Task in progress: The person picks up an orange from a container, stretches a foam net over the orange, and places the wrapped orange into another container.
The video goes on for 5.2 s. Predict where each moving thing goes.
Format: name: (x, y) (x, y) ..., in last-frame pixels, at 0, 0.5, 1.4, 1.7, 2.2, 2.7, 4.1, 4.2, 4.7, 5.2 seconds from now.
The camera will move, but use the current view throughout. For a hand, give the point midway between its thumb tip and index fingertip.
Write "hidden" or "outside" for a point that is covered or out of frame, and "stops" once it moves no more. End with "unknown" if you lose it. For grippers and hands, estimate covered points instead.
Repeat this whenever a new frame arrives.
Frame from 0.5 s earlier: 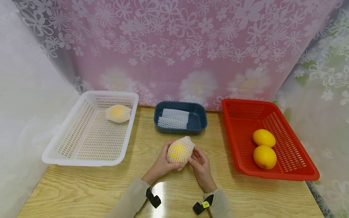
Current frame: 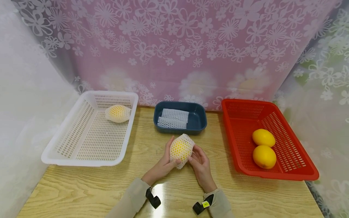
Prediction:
orange wrapped in white foam net: (181, 150) (181, 151) (163, 155) (141, 140) (104, 113) (99, 111) (97, 115) stops
left hand: (181, 147) (186, 147) (167, 155) (144, 140) (109, 115) (103, 112) (126, 101) (133, 100) (172, 132) (187, 156)
right hand: (193, 150) (192, 152) (190, 157) (188, 157) (186, 158) (186, 158) (186, 158) (186, 158) (187, 157) (202, 150)

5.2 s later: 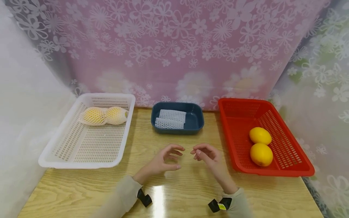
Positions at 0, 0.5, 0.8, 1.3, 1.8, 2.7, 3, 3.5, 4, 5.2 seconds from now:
orange: (261, 154) (261, 154) (261, 154) (259, 156) (260, 154) (248, 139) (227, 145) (194, 160) (179, 166) (176, 162)
left hand: (185, 156) (185, 161) (186, 164) (187, 165) (187, 165) (187, 165) (186, 164) (185, 161) (186, 165) (184, 159)
right hand: (200, 150) (248, 132) (264, 139) (259, 148) (260, 147) (252, 129) (229, 134) (197, 150) (184, 156) (183, 159)

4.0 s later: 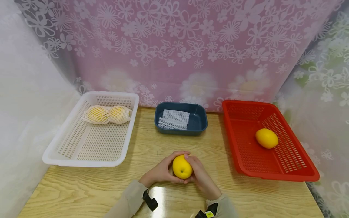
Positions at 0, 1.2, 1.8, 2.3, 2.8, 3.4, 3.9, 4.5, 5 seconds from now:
right hand: (187, 157) (186, 160) (184, 163) (184, 163) (193, 155) (190, 118) (179, 122) (179, 124) (186, 118)

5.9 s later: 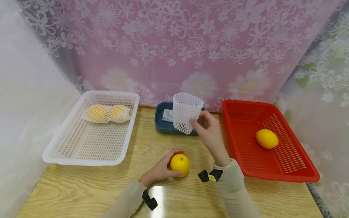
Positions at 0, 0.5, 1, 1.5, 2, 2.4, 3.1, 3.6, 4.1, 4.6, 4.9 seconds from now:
white foam net: (187, 113) (182, 140) (177, 159) (186, 165) (189, 169) (188, 169) (183, 171) (183, 175) (184, 174) (182, 174) (185, 175)
left hand: (187, 160) (183, 150) (181, 147) (188, 154) (190, 161) (185, 164) (173, 160) (181, 162) (188, 162) (174, 154) (187, 164)
right hand: (195, 119) (194, 142) (190, 157) (191, 153) (192, 152) (194, 160) (197, 157) (194, 159) (196, 154) (190, 157) (197, 151)

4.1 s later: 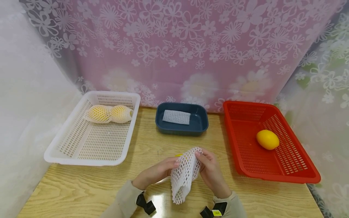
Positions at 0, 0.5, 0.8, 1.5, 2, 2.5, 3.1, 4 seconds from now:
white foam net: (184, 174) (182, 173) (186, 175) (182, 164) (180, 167) stops
left hand: (189, 162) (174, 154) (188, 164) (180, 147) (179, 153) (177, 154) (175, 155) (187, 162)
right hand: (197, 154) (190, 157) (198, 151) (200, 146) (194, 152) (192, 156) stops

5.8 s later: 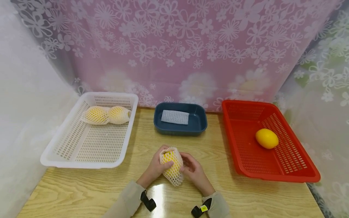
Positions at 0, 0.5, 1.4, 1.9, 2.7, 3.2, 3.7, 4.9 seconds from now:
orange: (171, 163) (173, 163) (174, 164) (176, 161) (175, 157) (173, 157) (172, 157) (166, 155)
white foam net: (172, 166) (174, 164) (174, 164) (176, 162) (175, 158) (174, 159) (173, 158) (167, 157)
left hand: (178, 156) (172, 150) (174, 149) (175, 148) (180, 153) (179, 153) (177, 151) (174, 152)
right hand: (182, 160) (184, 158) (183, 160) (186, 157) (186, 158) (187, 159) (186, 159) (188, 155)

